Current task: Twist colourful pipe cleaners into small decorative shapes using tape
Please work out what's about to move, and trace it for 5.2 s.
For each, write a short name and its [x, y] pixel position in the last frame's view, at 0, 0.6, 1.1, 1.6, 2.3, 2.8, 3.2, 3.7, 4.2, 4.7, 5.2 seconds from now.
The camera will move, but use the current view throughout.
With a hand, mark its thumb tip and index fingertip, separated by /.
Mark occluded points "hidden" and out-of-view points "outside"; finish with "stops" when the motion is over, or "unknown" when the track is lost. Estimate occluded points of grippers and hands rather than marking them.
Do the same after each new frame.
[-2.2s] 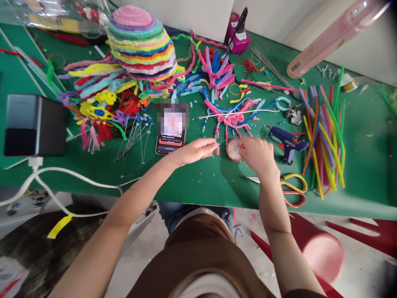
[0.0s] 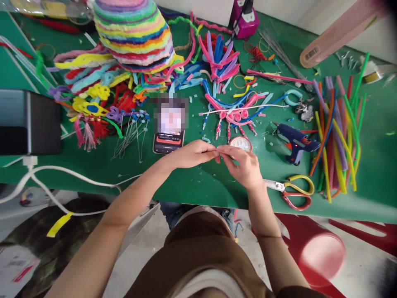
purple pipe cleaner threaded with clear beads: [134, 177] [135, 173] [138, 171] [137, 175] [140, 170] [139, 171] [138, 171] [139, 170] [142, 170] stops
left hand: [221, 154]/[217, 164] [220, 152]/[214, 156] [220, 155]/[214, 159] [222, 156]/[218, 159] [222, 147]/[220, 157] [220, 151]/[221, 156] [223, 155]/[228, 156] [226, 150]/[225, 154] [226, 151]/[223, 154] stops
right hand: [223, 155]/[218, 150] [227, 150]/[231, 146] [223, 156]/[223, 145] [230, 151]/[232, 142] [239, 145]/[246, 133] [246, 145]/[241, 141] [245, 143]/[238, 138] [231, 149]/[245, 142] [231, 151]/[244, 143] stops

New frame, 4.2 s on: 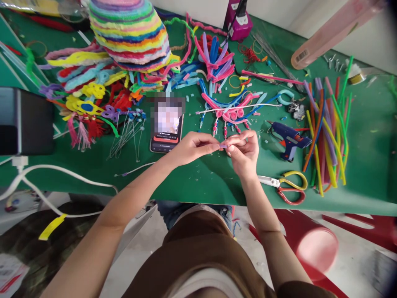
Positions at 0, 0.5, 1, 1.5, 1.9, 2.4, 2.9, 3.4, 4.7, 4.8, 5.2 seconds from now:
purple pipe cleaner threaded with clear beads: [140, 167] [138, 168] [141, 167] [140, 167] [140, 168] [145, 167] [142, 165] [142, 164] [142, 168] [138, 167] [132, 177]
left hand: [223, 147]/[220, 152] [223, 146]/[219, 152] [223, 145]/[219, 152] [223, 144]/[217, 152] [225, 147]/[218, 155] [222, 145]/[217, 153] [222, 151]/[218, 159] [220, 151]/[218, 158] [210, 149]/[209, 152] [210, 151]/[209, 153] [214, 138]/[212, 147]
right hand: [228, 147]/[240, 140] [226, 148]/[239, 142] [225, 148]/[240, 142] [225, 148]/[241, 143] [224, 150]/[247, 135] [222, 144]/[236, 124] [222, 155]/[244, 126] [222, 154]/[223, 150] [247, 135]/[243, 135] [243, 136]/[240, 135] [237, 143]/[231, 139]

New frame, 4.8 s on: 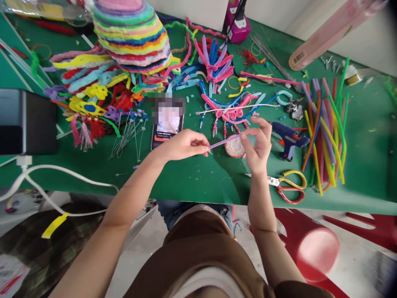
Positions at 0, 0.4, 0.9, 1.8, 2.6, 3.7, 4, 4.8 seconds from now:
purple pipe cleaner threaded with clear beads: [140, 166] [134, 175] [134, 177] [141, 174] [138, 174] [140, 173] stops
left hand: [210, 150]/[209, 152] [214, 138]/[212, 146] [213, 140]/[211, 149] [223, 148]/[217, 155] [222, 149]/[217, 156] [222, 148]/[218, 153] [219, 146]/[215, 151] [220, 147]/[219, 150]
right hand: [243, 135]/[240, 134] [236, 142]/[231, 139] [237, 145]/[232, 145] [225, 145]/[238, 141] [225, 146]/[237, 141] [224, 148]/[225, 146] [224, 148]/[237, 146] [224, 144]/[239, 138]

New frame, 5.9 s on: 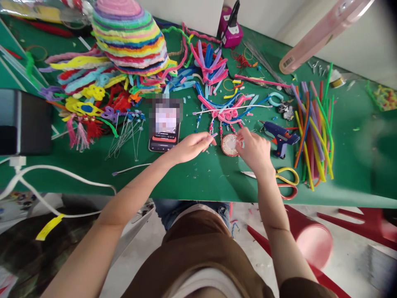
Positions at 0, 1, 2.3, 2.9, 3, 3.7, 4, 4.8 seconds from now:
left hand: [215, 137]/[214, 147] [215, 140]/[216, 145] [217, 147]/[215, 154] stops
right hand: [243, 143]/[238, 139] [233, 140]/[231, 135] [220, 147]/[236, 139] [221, 145]/[236, 139] [221, 145]/[236, 139] [221, 145]/[235, 139] stops

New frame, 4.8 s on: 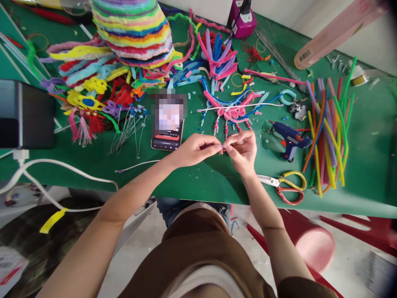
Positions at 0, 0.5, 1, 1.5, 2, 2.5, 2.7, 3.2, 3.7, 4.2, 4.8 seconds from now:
purple pipe cleaner threaded with clear beads: [143, 163] [143, 163] [142, 163] [141, 164] [108, 153] [92, 145] [92, 147] [93, 146] [108, 135] [157, 155] [156, 154]
left hand: [223, 147]/[220, 156] [223, 147]/[221, 157] [223, 150]/[221, 159] [221, 140]/[216, 149] [174, 125]/[176, 115] [160, 143]/[165, 135] [161, 148]/[165, 141] [163, 147]/[169, 141] [176, 118]/[178, 107] [226, 139]/[223, 139] [227, 143]/[225, 147]
right hand: [226, 146]/[239, 141] [228, 147]/[239, 140] [230, 144]/[235, 139] [229, 139]/[228, 136] [238, 139]/[239, 137] [239, 138]/[242, 135] [238, 138]/[241, 134] [237, 139]/[240, 134] [272, 130]/[277, 128] [242, 143]/[236, 139] [238, 142]/[254, 140]

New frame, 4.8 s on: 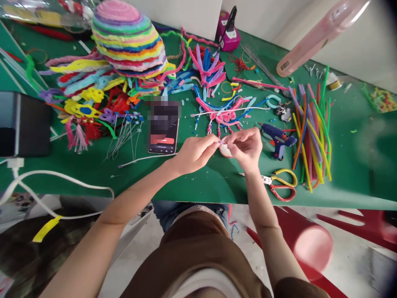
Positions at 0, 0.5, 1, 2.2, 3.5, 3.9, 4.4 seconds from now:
purple pipe cleaner threaded with clear beads: [152, 156] [160, 156] [159, 154] [155, 158] [155, 163] [152, 161] [151, 161]
left hand: [218, 144]/[218, 148] [223, 152]/[222, 157] [220, 150]/[215, 159] [218, 154]/[212, 162] [223, 165]/[216, 172] stops
right hand: [229, 142]/[243, 140] [229, 147]/[235, 139] [226, 149]/[236, 141] [221, 155]/[227, 149] [226, 137]/[224, 134] [208, 115]/[203, 115] [202, 112]/[200, 116]

